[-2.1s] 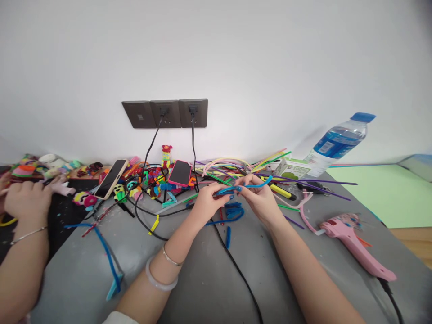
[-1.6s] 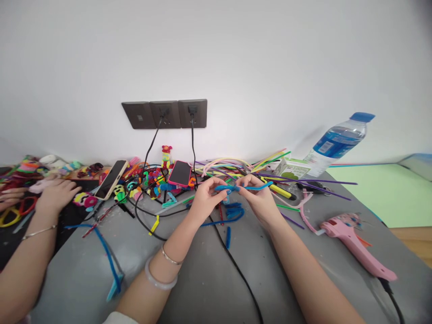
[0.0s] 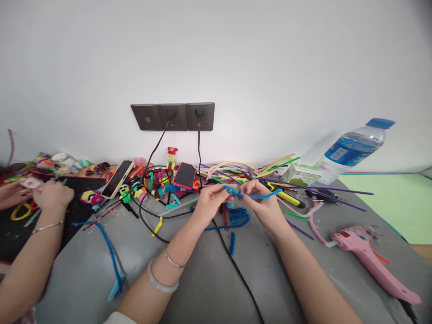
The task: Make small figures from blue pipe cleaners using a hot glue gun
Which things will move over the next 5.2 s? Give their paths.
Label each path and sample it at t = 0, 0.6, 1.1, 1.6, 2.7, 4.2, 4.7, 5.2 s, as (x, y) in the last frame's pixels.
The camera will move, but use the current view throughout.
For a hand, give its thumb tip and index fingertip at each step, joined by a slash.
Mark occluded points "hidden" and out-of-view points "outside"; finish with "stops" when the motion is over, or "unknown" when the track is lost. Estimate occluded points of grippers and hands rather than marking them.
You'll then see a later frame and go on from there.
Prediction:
blue pipe cleaner: (247, 195) (244, 196) (244, 195) (243, 198) (240, 194) (244, 193) (243, 191) (235, 191)
left hand: (234, 189)/(237, 188) (231, 186)/(233, 187) (232, 187)/(234, 188) (235, 190)/(235, 192) (239, 196)/(233, 198) (233, 196)/(231, 195) (236, 191)/(233, 187) (232, 187)/(227, 185)
right hand: (239, 192)/(248, 195) (238, 196)/(240, 195) (242, 194)/(241, 197) (242, 199)/(240, 200) (244, 192)/(242, 193) (246, 192)/(253, 193) (245, 191)/(251, 198) (239, 195)/(236, 198)

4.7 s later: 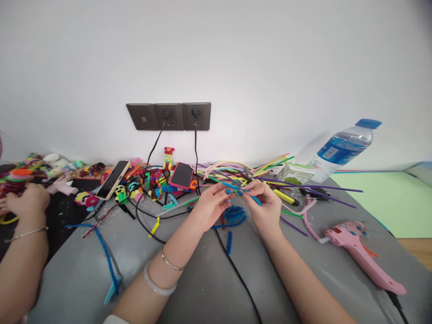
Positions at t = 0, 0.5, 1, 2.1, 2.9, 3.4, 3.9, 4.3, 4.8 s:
blue pipe cleaner: (240, 191) (232, 191) (234, 192) (232, 190) (232, 193) (242, 215) (241, 221) (237, 201) (234, 199)
left hand: (233, 190)/(229, 186) (229, 186)/(224, 185) (233, 191)/(226, 192) (235, 193)/(231, 188) (235, 195)/(231, 195) (251, 231)/(242, 228) (246, 236)/(236, 234) (240, 205)/(240, 212) (236, 206)/(236, 219)
right hand: (241, 190)/(247, 198) (236, 194)/(233, 198) (238, 193)/(240, 195) (245, 190)/(249, 195) (243, 190)/(245, 193) (243, 205)/(243, 206) (240, 210)/(244, 211) (239, 193)/(241, 194) (237, 193)/(239, 192)

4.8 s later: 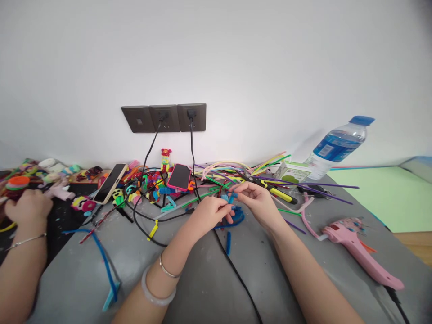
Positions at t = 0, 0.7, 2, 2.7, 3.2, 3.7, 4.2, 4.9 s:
left hand: (234, 206)/(234, 220) (229, 200)/(220, 212) (230, 196)/(233, 200) (227, 199)/(232, 201) (227, 200)/(230, 208) (229, 199)/(235, 207) (234, 199)/(239, 211) (233, 197)/(231, 206)

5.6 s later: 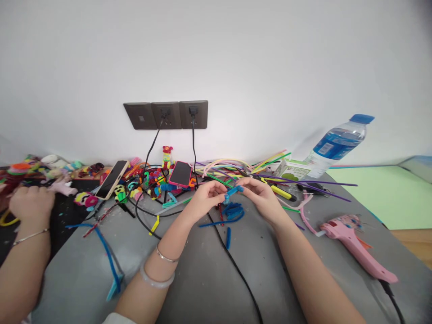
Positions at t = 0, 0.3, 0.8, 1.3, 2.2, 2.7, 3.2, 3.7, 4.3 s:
blue pipe cleaner: (233, 191) (233, 190) (228, 189) (223, 188) (228, 190) hidden hidden hidden hidden
bunch of folded blue pipe cleaners: (234, 210) (234, 210) (234, 210) (232, 210) (232, 190) (231, 188) (227, 187) stops
left hand: (230, 197)/(226, 193) (229, 196)/(229, 193) (228, 191)/(227, 186) (227, 188)/(221, 186) (235, 191)/(229, 191) (234, 190)/(226, 191) (230, 187)/(227, 185) (233, 188)/(227, 191) (230, 189)/(226, 190)
right hand: (238, 187)/(237, 188) (238, 187)/(237, 188) (233, 191)/(234, 193) (229, 208)/(227, 206) (231, 188)/(231, 190) (231, 188)/(233, 192) (225, 193)/(231, 193) (235, 184)/(234, 189) (232, 189)/(232, 190)

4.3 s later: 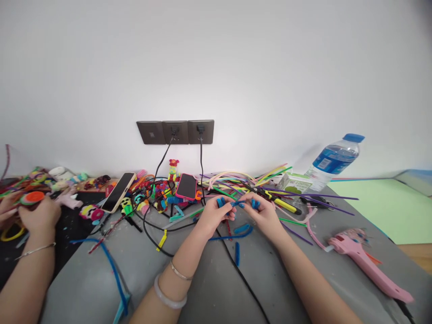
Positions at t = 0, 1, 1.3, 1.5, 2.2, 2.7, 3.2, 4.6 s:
bunch of folded blue pipe cleaners: (235, 203) (237, 205) (237, 207) (236, 208) (231, 219) (228, 214) (229, 211) (230, 205)
left hand: (238, 203)/(234, 203) (239, 207)/(237, 206) (236, 209)/(236, 210) (234, 210)/(237, 211) (234, 199)/(243, 216) (231, 197)/(236, 206) (229, 202)/(232, 198) (236, 200)/(237, 198)
right hand: (240, 202)/(239, 203) (242, 203)/(241, 208) (242, 205)/(241, 211) (240, 208)/(240, 214) (239, 213)/(237, 215) (246, 199)/(246, 205) (242, 201)/(246, 208) (242, 200)/(244, 201)

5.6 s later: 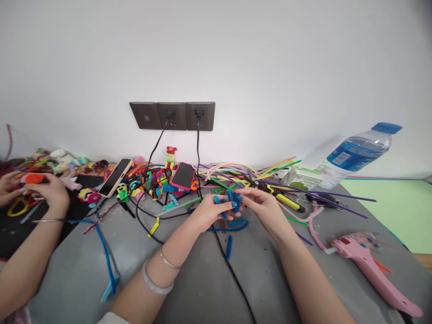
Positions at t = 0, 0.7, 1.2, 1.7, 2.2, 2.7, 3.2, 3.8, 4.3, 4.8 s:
bunch of folded blue pipe cleaners: (230, 200) (222, 198) (219, 195) (222, 197) (222, 197) (216, 192) (216, 198) (224, 209) (234, 211) (234, 219)
folded blue pipe cleaner: (236, 222) (240, 221) (239, 198) (244, 192) (231, 196) hidden hidden hidden hidden hidden
long blue pipe cleaner: (226, 229) (226, 229) (226, 229) (226, 229) (226, 229) (223, 229) (256, 189) (244, 193) (259, 188) (269, 186)
left hand: (242, 203)/(240, 206) (228, 195)/(231, 195) (226, 193)/(228, 191) (226, 192)/(231, 190) (235, 196)/(232, 195) (224, 189)/(224, 188) (220, 185)/(224, 188) (241, 208)/(236, 208) (237, 215)/(245, 199) (236, 205)/(243, 201)
right hand: (238, 196)/(234, 194) (241, 219)/(237, 222) (244, 203)/(243, 201) (244, 196)/(246, 198) (231, 202)/(234, 203) (234, 220)/(233, 218) (249, 192)/(251, 193) (240, 193)/(239, 195) (260, 182)/(256, 183) (258, 184)/(258, 183)

